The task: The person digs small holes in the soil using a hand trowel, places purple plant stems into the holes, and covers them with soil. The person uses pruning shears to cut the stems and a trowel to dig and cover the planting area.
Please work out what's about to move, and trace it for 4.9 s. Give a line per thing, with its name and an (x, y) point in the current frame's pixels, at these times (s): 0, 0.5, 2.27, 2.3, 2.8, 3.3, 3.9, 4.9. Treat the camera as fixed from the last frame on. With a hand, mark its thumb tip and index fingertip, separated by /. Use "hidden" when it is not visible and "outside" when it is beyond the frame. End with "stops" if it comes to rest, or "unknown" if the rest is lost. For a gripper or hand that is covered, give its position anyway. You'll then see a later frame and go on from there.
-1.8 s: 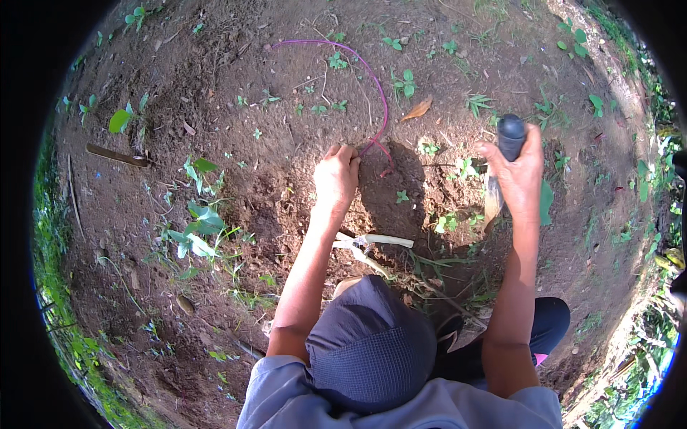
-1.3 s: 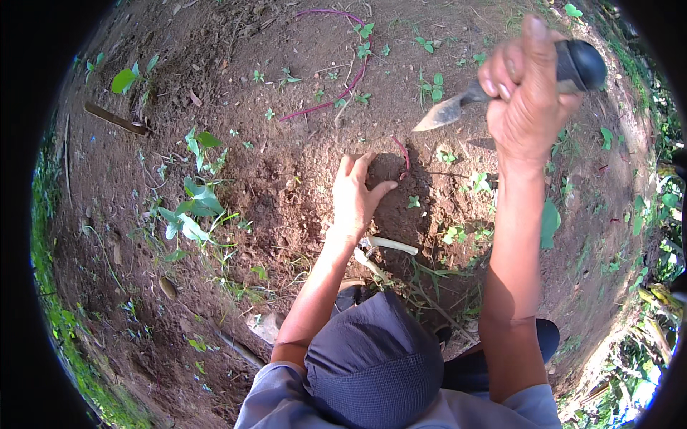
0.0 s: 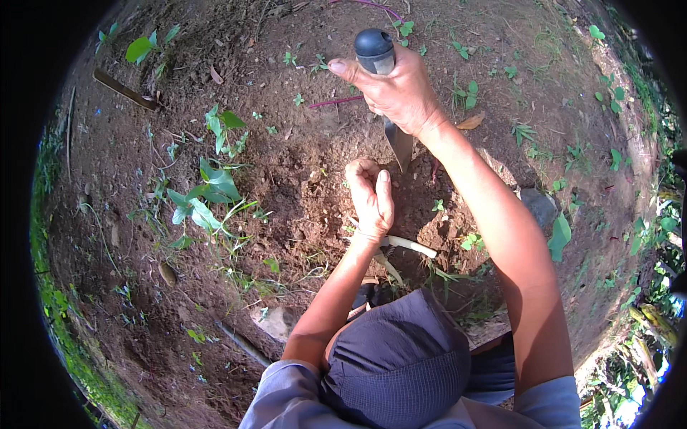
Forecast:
hand trowel with black handle: (389, 102) (461, 79) (549, 185) (548, 184) (534, 172) (516, 173) (536, 176) (529, 232)
left hand: (384, 172)/(372, 166) (407, 189)/(396, 158) (380, 217)/(380, 205) (378, 199)/(378, 187) (389, 153)/(395, 148) (391, 154)/(396, 147) (393, 156)/(398, 149) (431, 216)/(432, 203)
right hand: (337, 54)/(363, 58) (454, 25)/(460, 56) (585, 180)/(586, 193) (580, 173)/(582, 185) (566, 161)/(568, 172) (550, 159)/(551, 172) (564, 176)/(568, 184) (551, 214)/(562, 221)

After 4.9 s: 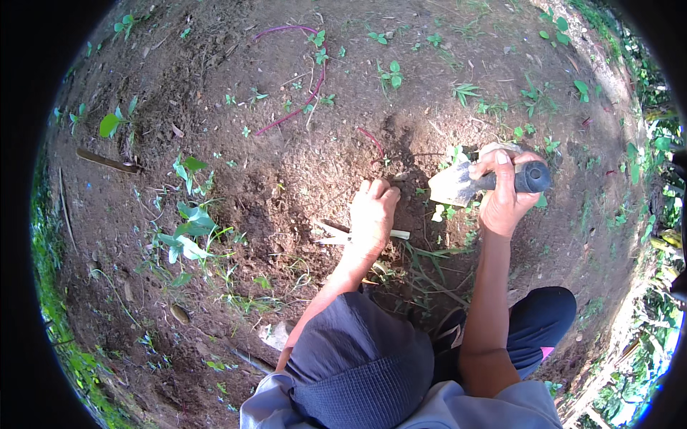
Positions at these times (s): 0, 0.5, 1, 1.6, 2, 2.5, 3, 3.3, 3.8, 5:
hand trowel with black handle: (485, 180) (514, 186) (535, 200) (566, 217) (570, 225) (569, 237) (569, 241) (569, 240) (569, 234) (509, 186)
left hand: (397, 200)/(393, 187) (417, 189)/(423, 180) (437, 220)/(446, 210) (465, 209)/(465, 198) (460, 243)/(472, 229) (472, 208)/(478, 199) (473, 259)/(476, 245) (457, 157)/(446, 142) (464, 195)/(464, 165) (376, 199)/(359, 170)
right hand: (501, 154)/(517, 158) (546, 157)/(553, 168) (568, 170)/(576, 182) (595, 196)/(594, 216) (592, 201)/(595, 215) (593, 215)/(594, 228) (593, 219)/(592, 234) (593, 217)/(591, 233) (592, 208)/(589, 227) (567, 162)/(558, 178)

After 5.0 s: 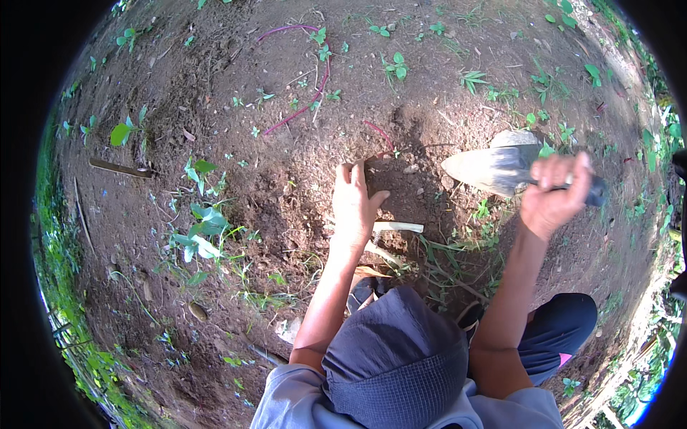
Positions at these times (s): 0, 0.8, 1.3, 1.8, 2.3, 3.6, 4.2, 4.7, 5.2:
hand trowel with black handle: (521, 174) (316, 124) (299, 123) (290, 85) (322, 63) (424, 69) (467, 93) (496, 131) (471, 127)
left hand: (388, 192)/(369, 164) (375, 197)/(345, 173) (380, 198)/(349, 174) (380, 196)/(345, 170) (387, 177)/(363, 147) (390, 178)/(374, 146) (382, 183)/(367, 146) (380, 181)/(364, 138) (383, 174)/(365, 144)
right hand: (581, 147)/(572, 164) (273, 90)/(290, 88) (258, 91)/(276, 95) (267, 43)/(279, 57) (292, 10)/(307, 24) (452, 8)/(446, 24) (506, 58)/(498, 68) (532, 104)/(534, 118) (507, 99)/(511, 113)

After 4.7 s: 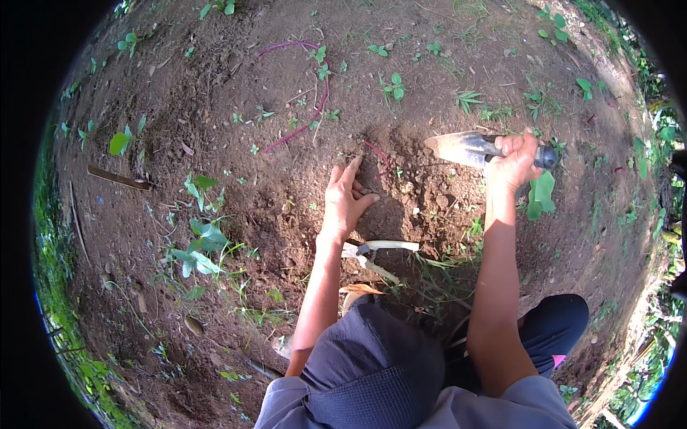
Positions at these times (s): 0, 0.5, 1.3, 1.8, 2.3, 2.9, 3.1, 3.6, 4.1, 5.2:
hand trowel with black handle: (489, 150) (465, 147) (487, 170) (471, 172) (488, 176) (477, 172) (474, 147) (460, 139) (433, 131) (471, 184)
left hand: (376, 200)/(361, 158) (380, 194)/(362, 164) (391, 204)/(375, 171) (396, 207)/(377, 176) (392, 267)/(397, 254) (388, 221)/(389, 200) (381, 207)/(368, 175) (368, 207)/(350, 167) (384, 197)/(369, 151) (341, 134)/(338, 116)
right hand: (524, 123)/(526, 137) (500, 119)/(504, 132) (524, 137)/(523, 148) (497, 137)/(508, 155) (526, 139)/(527, 157) (503, 116)/(514, 135) (492, 101)/(504, 120) (469, 101)/(484, 108) (434, 95)/(446, 98) (470, 161)/(484, 168)

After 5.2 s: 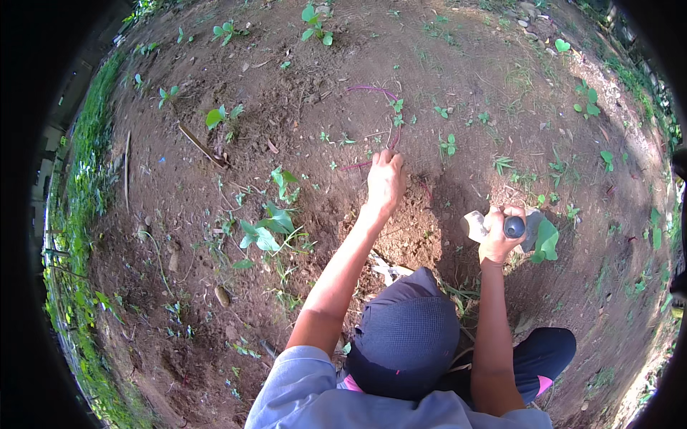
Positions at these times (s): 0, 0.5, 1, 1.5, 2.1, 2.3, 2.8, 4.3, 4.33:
hand trowel with black handle: (492, 226) (497, 239) (499, 239) (500, 242) (502, 240) (502, 238) (500, 235) (505, 229) (505, 229)
bunch of small green weeds: (448, 145) (452, 147) (456, 127) (500, 154) (470, 93) (398, 77) (380, 93) (336, 138) (340, 140)
left hand: (402, 172)/(404, 158) (452, 156)/(451, 144) (461, 138)/(457, 139) (492, 156)/(496, 151) (475, 98)/(477, 98) (406, 89)/(405, 81) (389, 100)/(385, 97) (336, 139)/(333, 142) (340, 142)/(335, 144)
right hand: (494, 210)/(503, 216) (509, 231)/(519, 234) (512, 232)/(523, 236) (518, 240)/(529, 244) (522, 236)/(529, 236) (521, 232)/(528, 233) (520, 230)/(527, 231) (525, 213)/(530, 219) (525, 213)/(530, 218)

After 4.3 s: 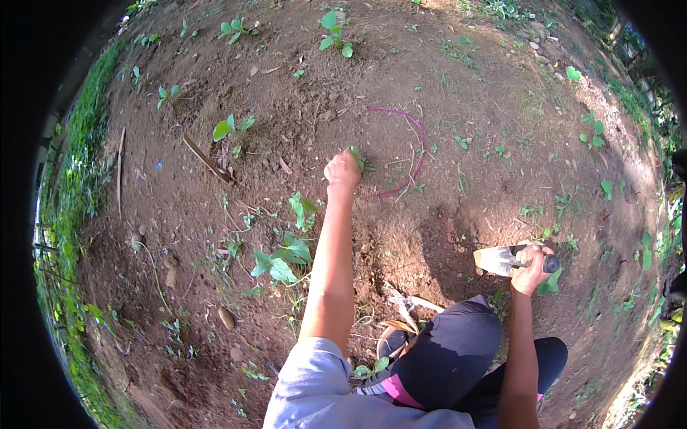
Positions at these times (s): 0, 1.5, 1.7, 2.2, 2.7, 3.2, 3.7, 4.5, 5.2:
bunch of small green weeds: (357, 160) (366, 156) (365, 151) (317, 203) (302, 184) (248, 363) (239, 371) stops
left hand: (354, 160)/(349, 162) (362, 161)/(360, 158) (361, 158)/(358, 153) (311, 209)/(310, 206) (293, 184)/(291, 177) (231, 353)/(212, 337) (295, 293)/(286, 289) (292, 344)/(288, 345) (400, 179)/(394, 179)
right hand: (535, 247)/(539, 252) (532, 236)/(535, 242) (532, 236)/(535, 243) (528, 233)/(530, 239) (528, 230)/(530, 237) (528, 228)/(530, 236) (531, 232)/(535, 239) (528, 230)/(532, 239) (515, 237)/(521, 240)

